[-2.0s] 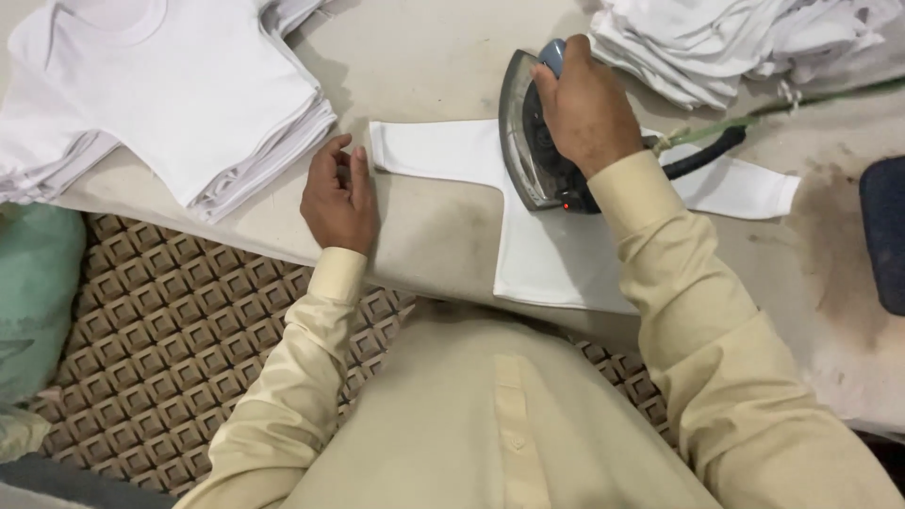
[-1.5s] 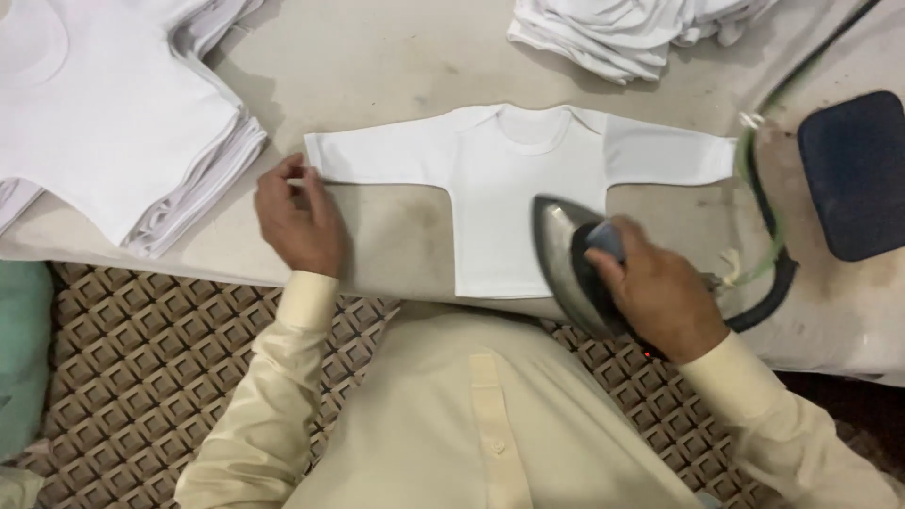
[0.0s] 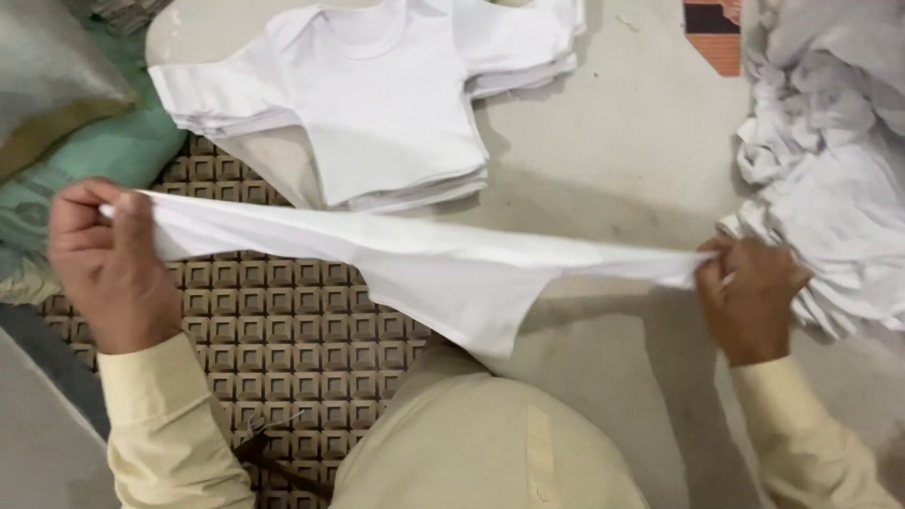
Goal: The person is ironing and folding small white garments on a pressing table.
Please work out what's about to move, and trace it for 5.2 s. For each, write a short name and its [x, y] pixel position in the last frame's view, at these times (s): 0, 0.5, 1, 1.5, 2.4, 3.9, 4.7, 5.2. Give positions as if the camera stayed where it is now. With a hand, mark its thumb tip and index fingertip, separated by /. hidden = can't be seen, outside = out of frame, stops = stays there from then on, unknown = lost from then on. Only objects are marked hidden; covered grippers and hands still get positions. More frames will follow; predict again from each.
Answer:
white long-sleeved baby shirt: [445, 269] [381, 100] [367, 84] stops
white long-sleeved baby shirt: hidden hidden [858, 231] [858, 231] [857, 227] [891, 412] [871, 342] [687, 377]
left hand: [141, 181]/[127, 194] [234, 86]/[223, 68] [376, 220]/[377, 175] [522, 315]/[529, 287] [764, 211]/[784, 204] [746, 334]/[797, 305] [697, 342]/[733, 331] [628, 298]/[640, 292]
right hand: [718, 262]/[711, 254] [526, 57]/[526, 12] [508, 284]/[514, 237] [821, 276]/[825, 271] [842, 288]/[844, 281] outside outside [797, 407]/[795, 377]

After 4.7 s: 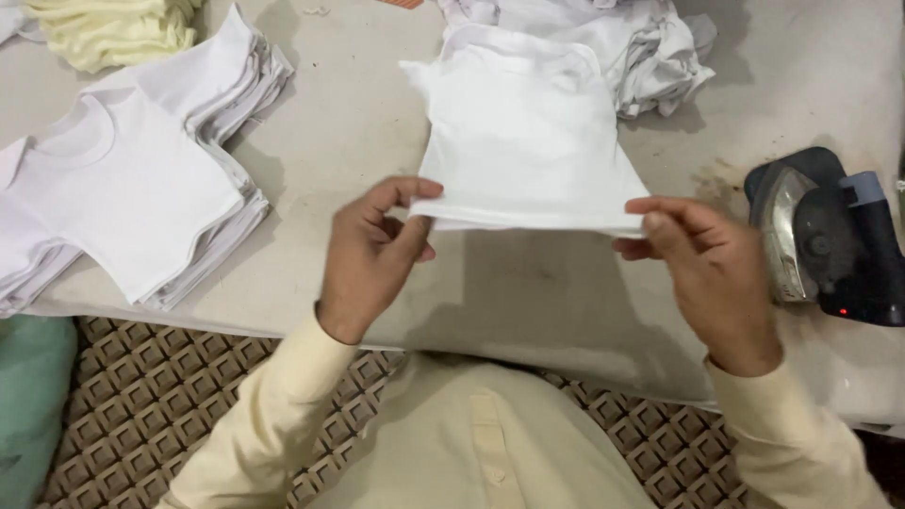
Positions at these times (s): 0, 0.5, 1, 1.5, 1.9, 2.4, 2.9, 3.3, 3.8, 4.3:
white long-sleeved baby shirt: [523, 141] [515, 250] [511, 244] [499, 251] [501, 249] [495, 247] [494, 247] [499, 252] [509, 261] [519, 249]
left hand: [426, 221]/[438, 196] [433, 222]/[444, 211] [360, 216]/[356, 223] [366, 201]/[358, 209] [369, 215]/[353, 219] [353, 224]/[344, 232] [342, 230]/[297, 190] [492, 236]/[463, 186] [524, 228]/[537, 218] [539, 186]/[538, 196]
right hand: [651, 222]/[631, 212] [603, 219]/[591, 198] [641, 211]/[642, 192] [469, 193]/[465, 179] [485, 209]/[480, 202] [457, 228]/[451, 200] [443, 278]/[447, 252] [443, 350]/[448, 344] [654, 240]/[686, 207] [691, 203]/[706, 193]

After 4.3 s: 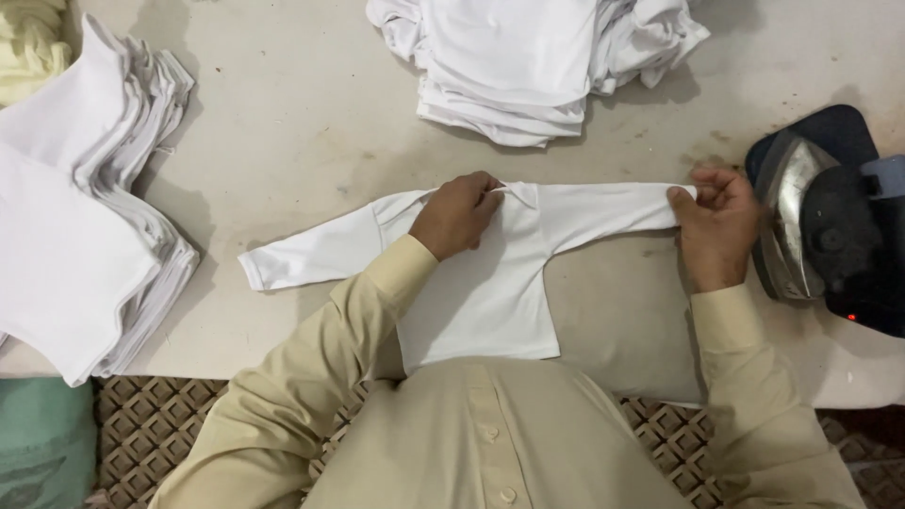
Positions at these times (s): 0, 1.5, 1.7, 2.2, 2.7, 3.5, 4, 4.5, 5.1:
black steam iron: [830, 233] [830, 233] [830, 233] [830, 233] [830, 233] [714, 241] [641, 225] [550, 215] [505, 205]
white long-sleeved baby shirt: [478, 271] [474, 266] [472, 270] [472, 270] [472, 270] [472, 270] [472, 270] [456, 265] [453, 282]
left hand: [496, 195]/[498, 202] [565, 234]/[539, 173] [565, 235]/[539, 172] [565, 233]/[541, 174] [565, 236]/[545, 176] [556, 230]/[538, 174] [547, 223]/[535, 174] [554, 345]/[536, 338] [308, 292]/[290, 274]
right hand: [676, 192]/[694, 179] [668, 222]/[680, 190] [547, 243]/[569, 192] [629, 221]/[651, 175] [743, 201]/[769, 155] [716, 246]/[728, 208] [643, 222]/[656, 184] [522, 200]/[549, 174] [485, 188]/[506, 155]

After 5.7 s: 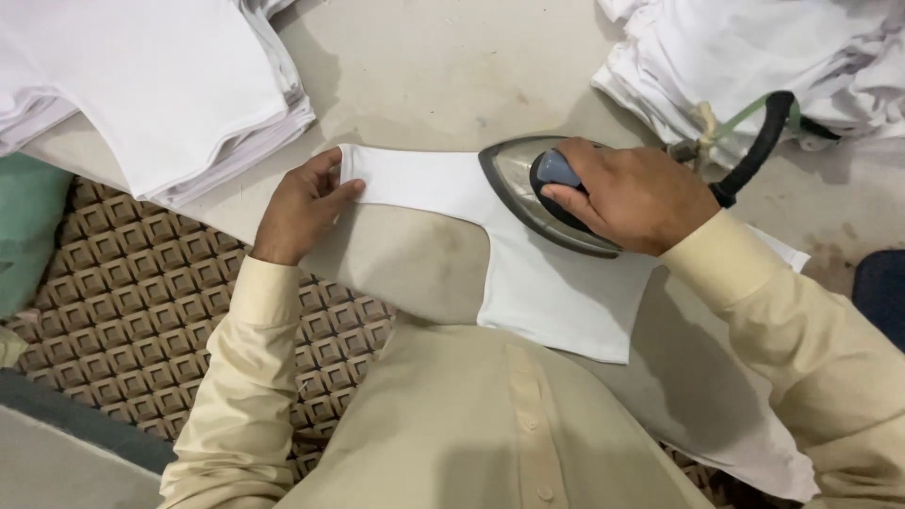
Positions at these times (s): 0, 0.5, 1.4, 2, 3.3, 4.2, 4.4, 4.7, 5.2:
black steam iron: [559, 194] [372, 203] [526, 208] [592, 345] [875, 369] hidden hidden hidden [894, 350]
white long-sleeved baby shirt: [559, 262] [561, 267] [561, 267] [561, 267] [561, 267] [111, 58] [140, 24] [163, 28] [136, 32]
left hand: [363, 186]/[347, 155] [296, 168]/[290, 154] [362, 168]/[319, 155] [484, 196]/[482, 166] [526, 272]/[523, 216] outside outside outside [344, 149]/[305, 81]
right hand: [554, 189]/[567, 160] [375, 197]/[389, 162] [536, 139]/[574, 134] [601, 331]/[637, 306] outside outside outside outside [545, 177]/[549, 161]

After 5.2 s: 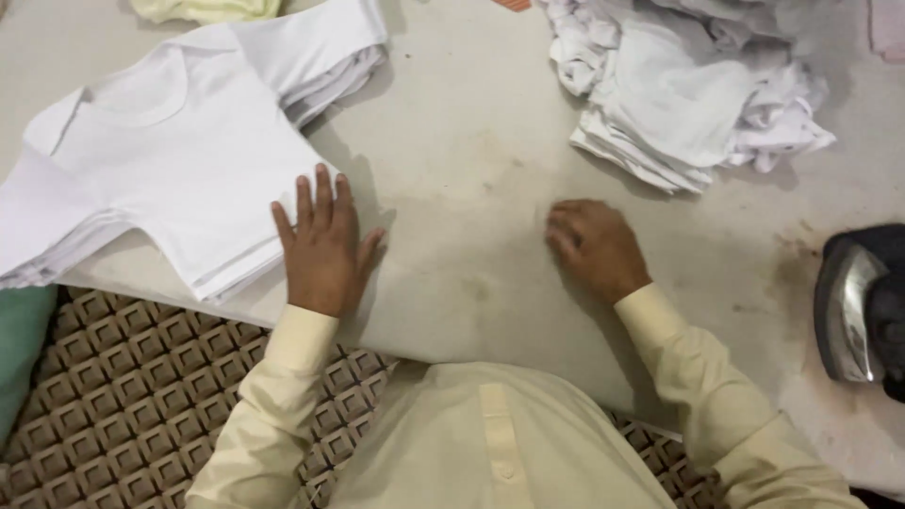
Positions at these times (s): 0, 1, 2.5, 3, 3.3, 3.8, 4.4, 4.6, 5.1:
white long-sleeved baby shirt: [672, 99] [614, 292] [651, 410] [669, 224] [595, 299] [579, 292] stops
left hand: [380, 230]/[342, 179] [534, 322]/[513, 325] [525, 327]/[542, 331] [558, 277]/[568, 257] [509, 383]/[515, 355] [479, 152]/[467, 145] [426, 215]/[412, 219] [424, 215]/[412, 216] [403, 235]/[369, 214]
right hand: [553, 226]/[551, 213] [665, 337]/[657, 315] [786, 390]/[805, 428] [786, 314]/[757, 295] [652, 395]/[637, 378] [717, 211]/[716, 184] [565, 228]/[559, 209] [561, 218]/[561, 205] [561, 240]/[547, 215]

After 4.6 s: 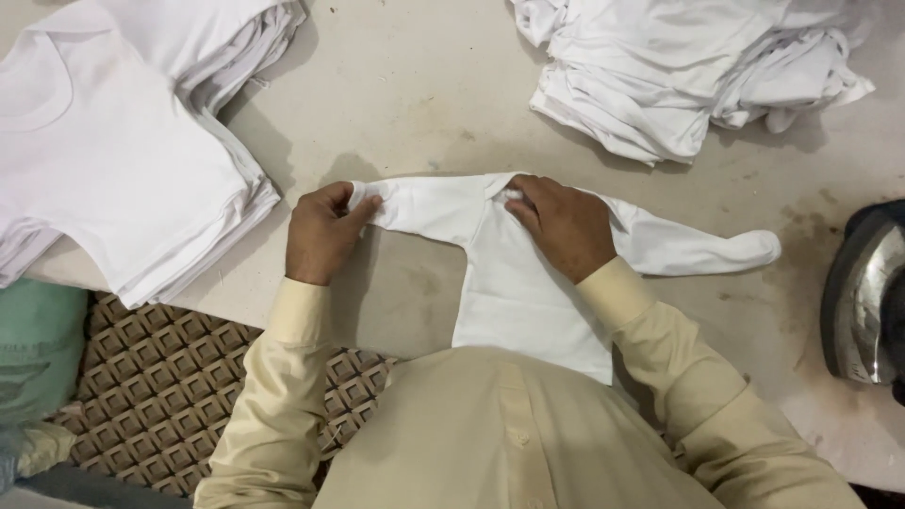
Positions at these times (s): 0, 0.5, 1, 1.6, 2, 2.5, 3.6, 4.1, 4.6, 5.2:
black steam iron: [865, 304] [865, 304] [865, 304] [865, 304] [865, 304] [865, 304] [865, 304] [865, 304] [859, 292] [637, 240]
left hand: [368, 199]/[360, 199] [339, 227]/[305, 204] [462, 235]/[445, 184] [502, 382]/[506, 329] [584, 219]/[588, 205] [590, 201]/[583, 207] [646, 267]/[630, 195] [645, 268]/[624, 196] [639, 268]/[625, 194] [604, 378]/[595, 354]
right hand: [515, 202]/[519, 183] [512, 229]/[497, 199] [460, 354]/[468, 336] [583, 368]/[586, 350] [780, 232]/[825, 211] [757, 234]/[783, 217] [751, 254]/[761, 230] [716, 258]/[771, 216] [882, 292]/outside [628, 225]/[641, 198]

